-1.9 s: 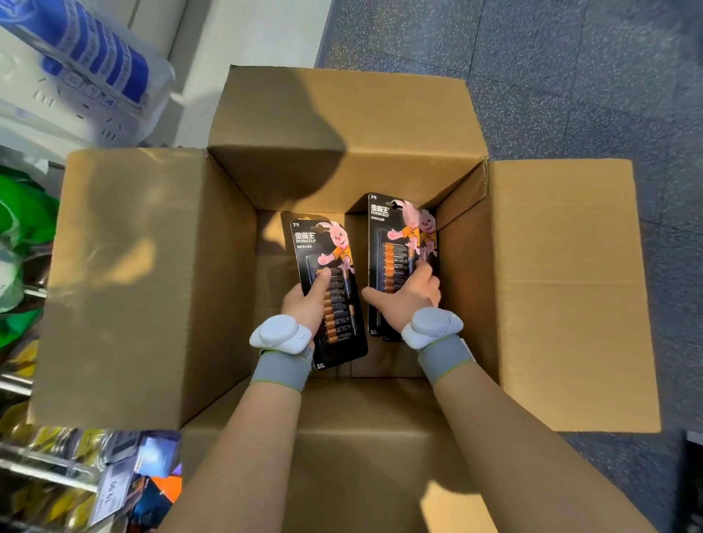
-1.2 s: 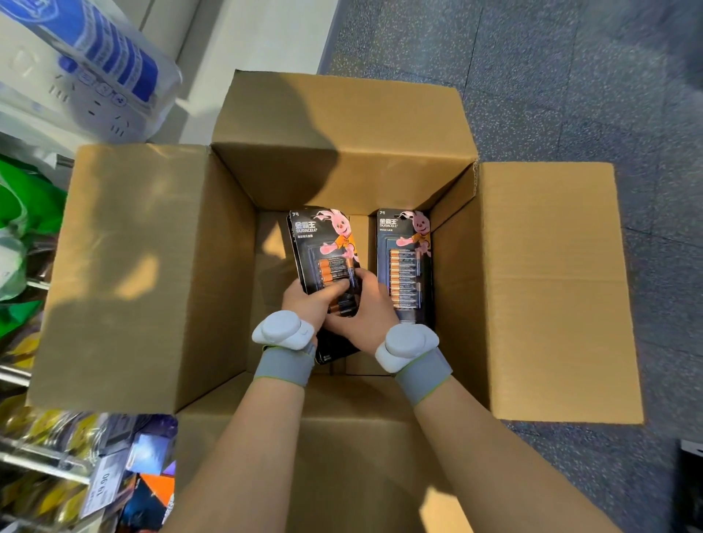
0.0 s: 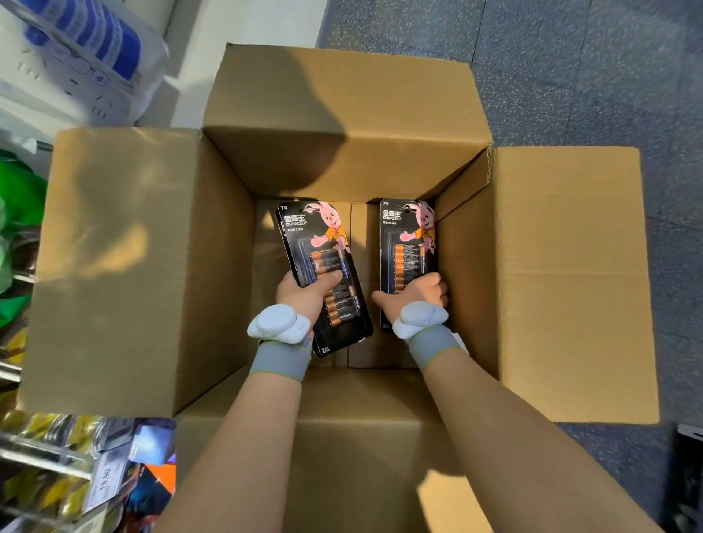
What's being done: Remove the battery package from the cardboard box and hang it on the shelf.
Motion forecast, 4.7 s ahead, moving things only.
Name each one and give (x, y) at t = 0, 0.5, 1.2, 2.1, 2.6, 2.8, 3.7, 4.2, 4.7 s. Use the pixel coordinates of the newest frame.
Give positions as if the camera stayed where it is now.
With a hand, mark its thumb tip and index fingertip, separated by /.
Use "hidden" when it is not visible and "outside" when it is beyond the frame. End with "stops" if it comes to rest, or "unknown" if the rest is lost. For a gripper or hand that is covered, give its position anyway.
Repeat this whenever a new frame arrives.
black Duracell battery pack: (409, 264) (369, 273) (345, 325) (224, 496) hidden hidden hidden hidden hidden
left hand: (340, 276)/(327, 266) (351, 281)/(342, 270) (304, 250)/(335, 265) (233, 286)/(278, 309) outside/(114, 419) outside/(61, 527) unknown
right hand: (376, 293)/(426, 280) (353, 300)/(396, 267) (326, 332)/(369, 284) (251, 292)/(294, 298) (28, 487)/(132, 450) outside unknown

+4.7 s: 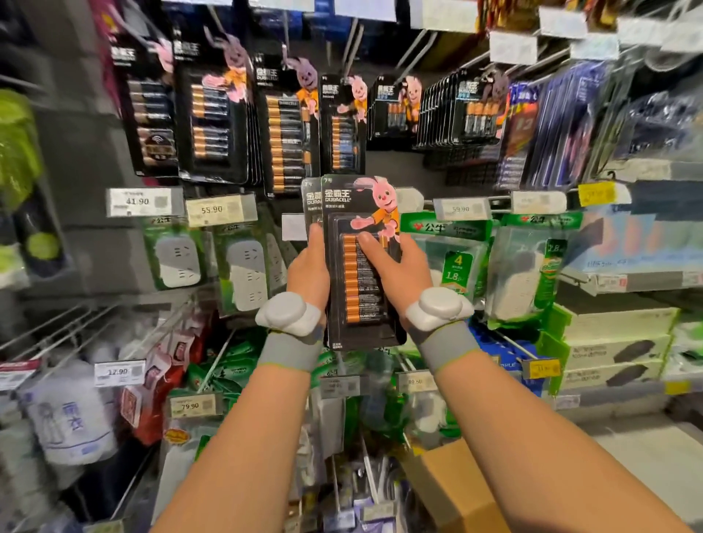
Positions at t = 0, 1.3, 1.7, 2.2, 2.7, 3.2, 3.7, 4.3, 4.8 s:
black Duracell battery pack: hidden (287, 129) (290, 123) (288, 121) (288, 120) (295, 120) (294, 125) (306, 133) (318, 136)
black Duracell battery pack: (362, 263) (329, 128) (343, 116) (360, 105) (353, 120) (358, 129) (352, 132) (354, 131) hidden
left hand: (319, 221)/(348, 247) (304, 98)/(312, 112) (294, 83)/(302, 101) (281, 81)/(286, 96) (281, 86)/(288, 102) (290, 87)/(293, 100) (288, 94)/(293, 112) (300, 100)/(305, 113) (314, 101)/(313, 115)
right hand: (360, 234)/(366, 239) (333, 105)/(340, 110) (351, 101)/(353, 102) (368, 86)/(366, 86) (352, 97)/(370, 96) (346, 118)/(363, 118) (344, 117)/(354, 123) (346, 99)/(352, 106) (328, 127)/(344, 126)

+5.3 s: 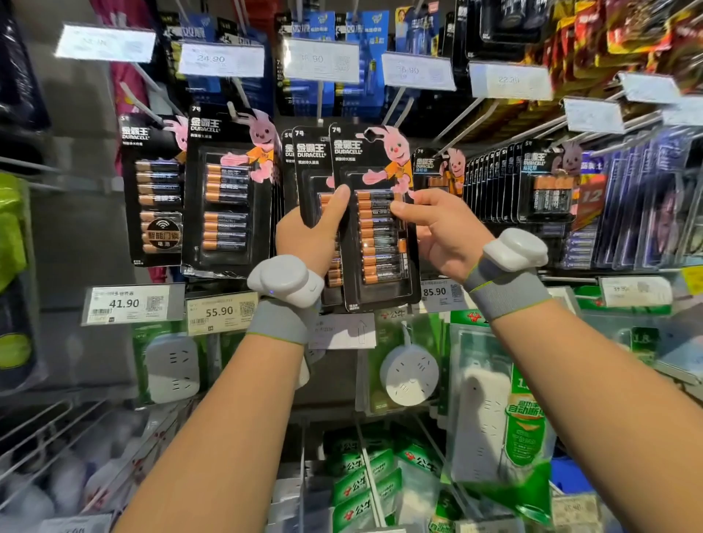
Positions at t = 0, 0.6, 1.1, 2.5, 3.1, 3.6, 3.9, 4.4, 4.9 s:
black Duracell battery pack: (314, 209) (321, 209) (324, 209) (337, 208) (348, 217) (357, 225) (371, 215) (405, 182) (399, 190)
black Duracell battery pack: (373, 218) (406, 181) (402, 191) (388, 208) (400, 206) (400, 206) hidden hidden hidden
left hand: (346, 189)/(348, 218) (332, 178)/(318, 200) (332, 178)/(324, 205) (347, 180)/(335, 215) (360, 189)/(355, 211) (363, 199)/(369, 204) (365, 198)/(366, 209) (352, 200)/(354, 204) (350, 203)/(353, 208)
right hand: (387, 207)/(391, 202) (415, 174)/(418, 169) (402, 178)/(418, 170) (393, 203)/(409, 202) (394, 180)/(390, 203) (366, 226)/(360, 221) (378, 218)/(369, 209) (408, 184)/(404, 177) (400, 190)/(400, 186)

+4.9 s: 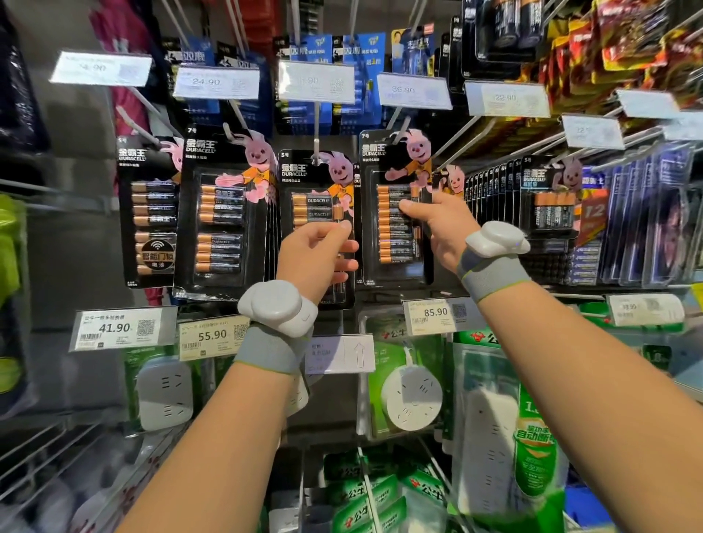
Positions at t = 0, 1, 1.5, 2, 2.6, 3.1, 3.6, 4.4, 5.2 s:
black Duracell battery pack: (397, 209) (381, 222) (381, 224) (377, 225) hidden hidden hidden hidden hidden
left hand: (347, 222)/(350, 228) (349, 215)/(353, 219) (352, 222)/(357, 224) (367, 232)/(373, 234) (376, 326)/(380, 340) (485, 476)/(489, 491) outside outside outside
right hand: (399, 207)/(398, 203) (386, 216)/(407, 205) (385, 225)/(409, 224) (412, 218)/(410, 222) (400, 344)/(399, 360) (514, 532)/outside outside outside outside

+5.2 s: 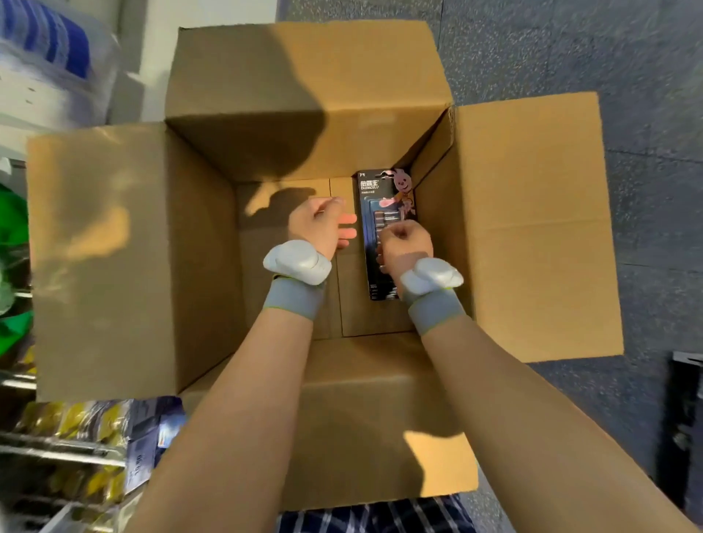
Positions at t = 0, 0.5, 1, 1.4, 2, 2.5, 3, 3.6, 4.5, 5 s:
black Duracell battery pack: (388, 233) (389, 228) (374, 231) (379, 237) (320, 241) (305, 253) (303, 252) (304, 256) (286, 230) (280, 232)
black Duracell battery pack: hidden hidden hidden hidden (387, 237) (387, 236) (387, 233) (385, 237) (314, 246) (312, 247)
left hand: (336, 197)/(340, 199) (336, 227)/(341, 229) (334, 228)/(340, 231) (329, 227)/(334, 233) (339, 239)/(331, 232) (323, 247)/(312, 243) (322, 246)/(311, 242) (324, 250)/(313, 248) (334, 241)/(326, 237) (327, 246)/(318, 242)
right hand: (381, 233)/(378, 235) (379, 248)/(406, 239) (351, 255)/(397, 242) (364, 256)/(409, 235) (317, 265)/(349, 237) (373, 253)/(396, 241) (358, 258)/(411, 240) (358, 262)/(407, 246) (306, 284)/(344, 247) (373, 253)/(407, 239)

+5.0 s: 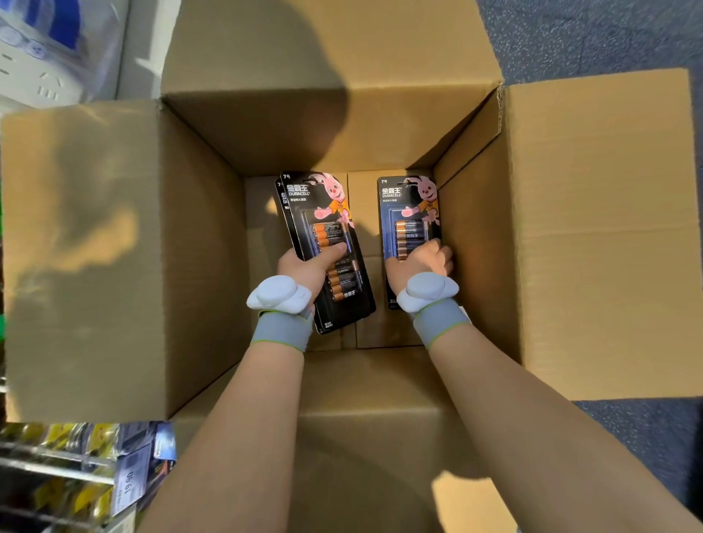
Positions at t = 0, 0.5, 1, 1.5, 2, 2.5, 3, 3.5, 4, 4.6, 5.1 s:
black Duracell battery pack: (328, 249) (322, 254) (316, 254) (314, 256) (293, 268) (274, 265) (345, 218) (346, 241) hidden hidden hidden
black Duracell battery pack: (411, 241) (408, 241) (400, 245) (367, 232) (341, 256) (331, 263) (296, 285) (297, 307) (276, 371) outside hidden
left hand: (345, 249)/(334, 243) (336, 253)/(327, 248) (332, 253)/(321, 248) (338, 247)/(326, 242) (325, 245)/(330, 254) (323, 235)/(328, 250) (302, 252)/(311, 255) (296, 276)/(302, 268) (301, 323)/(289, 303) outside/(31, 515) unknown
right hand: (394, 257)/(432, 243) (379, 268)/(429, 253) (376, 274)/(426, 252) (341, 264)/(393, 241) (313, 310)/(368, 249) (321, 318)/(365, 251) (308, 315)/(351, 249) (356, 251)/(354, 240) (274, 313)/(300, 286) outside unknown

